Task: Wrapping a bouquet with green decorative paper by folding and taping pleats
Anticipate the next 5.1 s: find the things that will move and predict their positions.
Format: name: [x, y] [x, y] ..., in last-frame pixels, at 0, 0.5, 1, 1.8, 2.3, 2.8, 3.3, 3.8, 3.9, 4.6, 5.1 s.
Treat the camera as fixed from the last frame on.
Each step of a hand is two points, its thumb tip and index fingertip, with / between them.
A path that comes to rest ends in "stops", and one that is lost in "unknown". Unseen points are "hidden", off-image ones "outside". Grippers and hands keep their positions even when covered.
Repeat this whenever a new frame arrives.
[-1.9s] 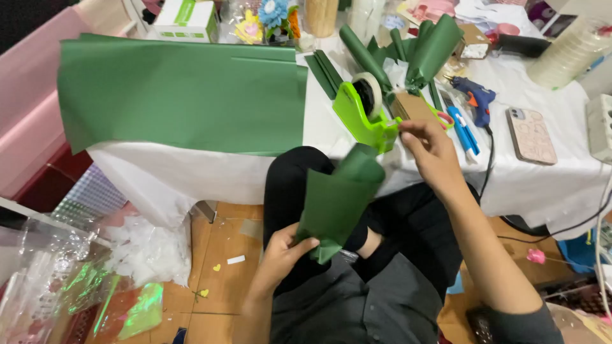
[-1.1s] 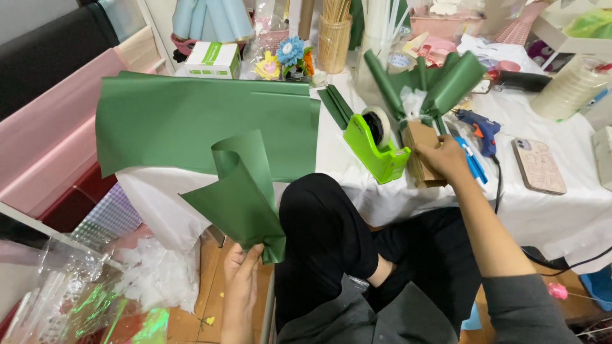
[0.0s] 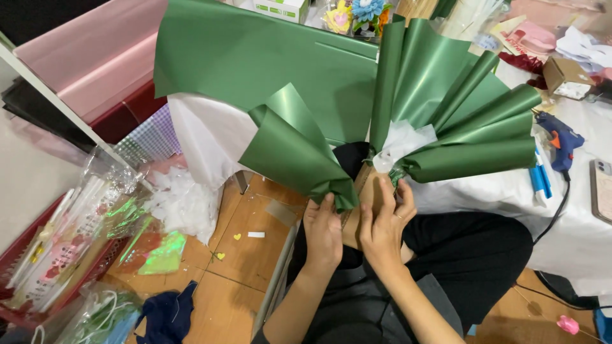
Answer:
folded green paper cone: [295, 153] [243, 147] [244, 147] [295, 152] [339, 143] [359, 132] [363, 124] stops
green pleated bouquet with cardboard base: [421, 129] [414, 126] [405, 129] [400, 131] [405, 131] [414, 129] stops
left hand: [331, 191]/[331, 178] [283, 182]/[277, 172] [285, 186]/[279, 176] [323, 190]/[315, 176] [342, 186]/[340, 177] [354, 177]/[357, 170] [354, 170]/[349, 166] [355, 167]/[330, 169] [355, 167]/[334, 174] [352, 167]/[331, 165] [350, 170]/[326, 164]
right hand: [364, 204]/[383, 178] [363, 202]/[376, 161] [373, 195]/[373, 154] [351, 202]/[380, 191] [355, 203]/[377, 191] stops

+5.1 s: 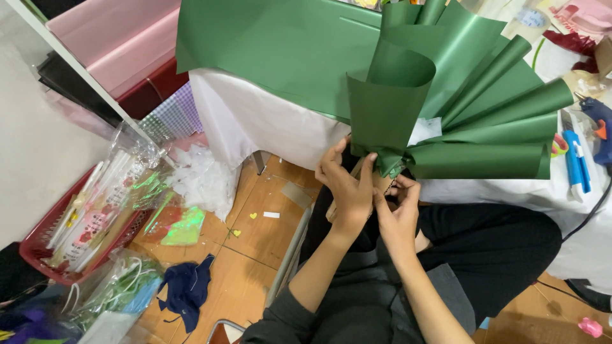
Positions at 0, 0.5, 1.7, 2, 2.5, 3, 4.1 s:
folded green paper cone: [390, 103] [388, 104] [403, 102] [405, 100] [398, 103] [397, 105] [403, 103]
green pleated bouquet with cardboard base: [445, 113] [445, 113] [456, 114] stops
left hand: [371, 155]/[347, 147] [373, 152]/[358, 153] [385, 152]/[374, 157] [381, 147]/[372, 152] [381, 153]/[373, 159] [378, 157]/[372, 166] [392, 160]/[378, 163]
right hand: [375, 190]/[395, 179] [375, 190]/[395, 180] [386, 191]/[398, 160] [386, 191]/[394, 158] [382, 194]/[390, 160] [389, 197]/[392, 161] [389, 200]/[388, 162]

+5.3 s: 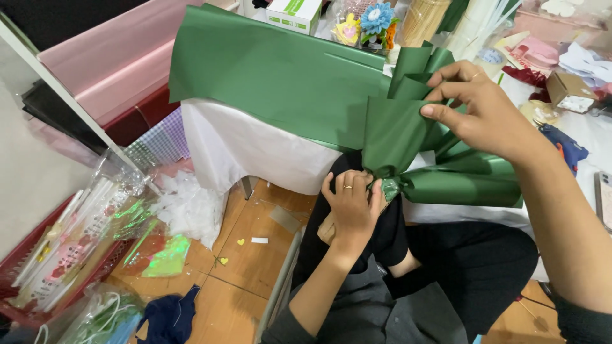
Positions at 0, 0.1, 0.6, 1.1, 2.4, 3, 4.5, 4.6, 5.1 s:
folded green paper cone: [396, 129] [392, 130] [395, 131] [384, 129] [392, 123] [388, 125] [354, 109] [350, 107] [342, 108]
green pleated bouquet with cardboard base: [444, 153] [443, 154] [447, 156] [441, 149] [443, 143] [445, 147] [413, 128] [410, 126] [405, 125]
left hand: [377, 179]/[369, 182] [378, 179]/[370, 182] [382, 180]/[369, 187] [382, 177]/[371, 185] [379, 178]/[369, 182] [381, 176]/[370, 183] [361, 166]/[351, 170] [358, 164]/[350, 168] [354, 163]/[346, 167]
right hand: [425, 110]/[425, 114] [419, 108]/[420, 112] [425, 115]/[432, 118] [396, 95]/[405, 98] [411, 62]/[418, 57] [406, 100]/[410, 103] [373, 199]/[370, 190] [401, 206]/[393, 192] [465, 131]/[466, 123]

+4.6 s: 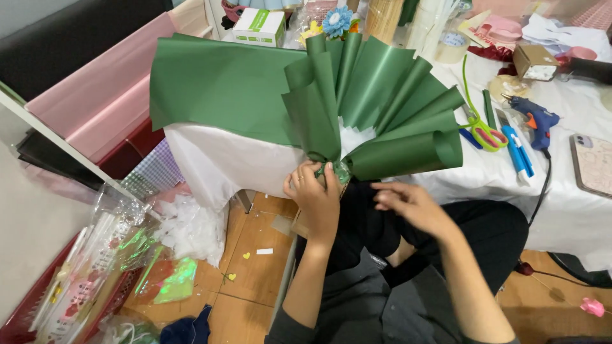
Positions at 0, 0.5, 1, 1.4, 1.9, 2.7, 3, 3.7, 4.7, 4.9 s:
folded green paper cone: [313, 113] [307, 114] [313, 115] [309, 117] [314, 117] [349, 112] stops
green pleated bouquet with cardboard base: [371, 122] [368, 121] [373, 125] [371, 125] [372, 124] [393, 138] stops
strip of clear tape: hidden hidden hidden hidden hidden [367, 246] [356, 217] [340, 173] hidden hidden
left hand: [329, 164]/[323, 169] [326, 164]/[320, 169] [330, 167]/[324, 172] [327, 168]/[322, 174] [329, 169]/[323, 174] [340, 168]/[329, 177] [335, 174]/[330, 179] [339, 177]/[329, 176] [337, 176]/[318, 176] [327, 175]/[323, 166]
right hand: [380, 198]/[371, 186] [432, 118]/[432, 111] [434, 121]/[446, 98] [480, 160]/[488, 136] [444, 181]/[449, 179] [380, 242]/[369, 245] [338, 180]/[331, 170] [351, 164]/[358, 173] stops

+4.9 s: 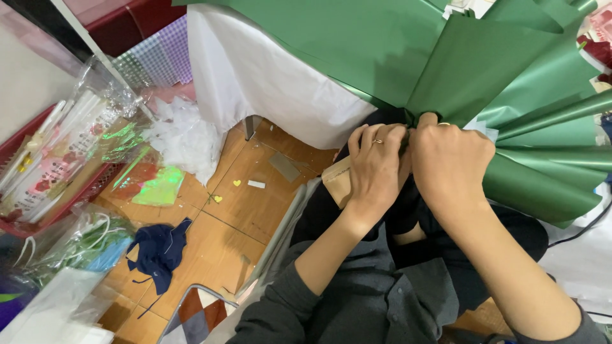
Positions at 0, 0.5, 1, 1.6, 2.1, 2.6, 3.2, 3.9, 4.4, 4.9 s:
folded green paper cone: [483, 62] [484, 67] [480, 66] [493, 78] [490, 85] [491, 87] [504, 105] [503, 97] stops
green pleated bouquet with cardboard base: [514, 124] [516, 124] [509, 128] [512, 136] [509, 140] [509, 144] [505, 155] [514, 153] [521, 153] [519, 154]
strip of clear tape: hidden hidden [429, 145] [425, 148] [423, 153] [424, 150] [429, 156] [429, 190] [430, 186] [425, 186]
left hand: [398, 139]/[406, 128] [415, 141]/[409, 133] [422, 139]/[412, 137] [420, 150]/[411, 141] [415, 146]/[412, 145] [414, 149]/[414, 140] [429, 153]/[420, 144] [431, 150]/[417, 144] [436, 148]/[418, 147] [437, 150]/[419, 148]
right hand: [423, 131]/[433, 141] [425, 137]/[438, 146] [454, 182]/[436, 150] [448, 173]/[439, 159] [447, 192]/[433, 158] [432, 166]/[432, 158] [434, 186]/[434, 169] [427, 211]/[427, 212] [433, 206]/[444, 205] [428, 202]/[433, 200]

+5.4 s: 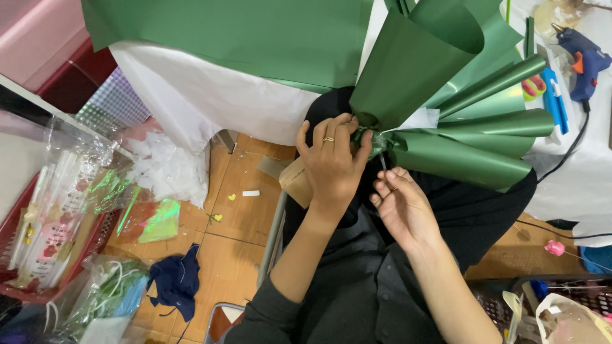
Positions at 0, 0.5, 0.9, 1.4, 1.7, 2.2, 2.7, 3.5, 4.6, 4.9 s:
folded green paper cone: [413, 59] [415, 62] [414, 62] [414, 61] [413, 61] [417, 63] [398, 57] [359, 45] [468, 109] [492, 115]
green pleated bouquet with cardboard base: [449, 110] [450, 111] [451, 110] [452, 109] [450, 111] [449, 113] [444, 102] [427, 70] [534, 109] [544, 90]
strip of clear tape: [383, 162] [379, 163] [385, 160] [385, 159] [388, 158] [386, 155] [377, 141] hidden hidden hidden
left hand: [370, 128]/[354, 132] [374, 128]/[354, 134] [372, 128]/[354, 132] [372, 129]/[356, 131] [371, 128]/[355, 132] [373, 128]/[355, 131] [368, 122]/[352, 123] [356, 121]/[341, 120] [413, 165]/[420, 161] [420, 162]/[418, 159]
right hand: [389, 174]/[390, 171] [379, 177]/[380, 171] [388, 169]/[384, 168] [392, 169]/[383, 169] [396, 172]/[388, 171] [391, 167]/[385, 165] [379, 147]/[386, 144] [380, 134]/[380, 135] [429, 173]/[450, 158] [432, 175]/[443, 158]

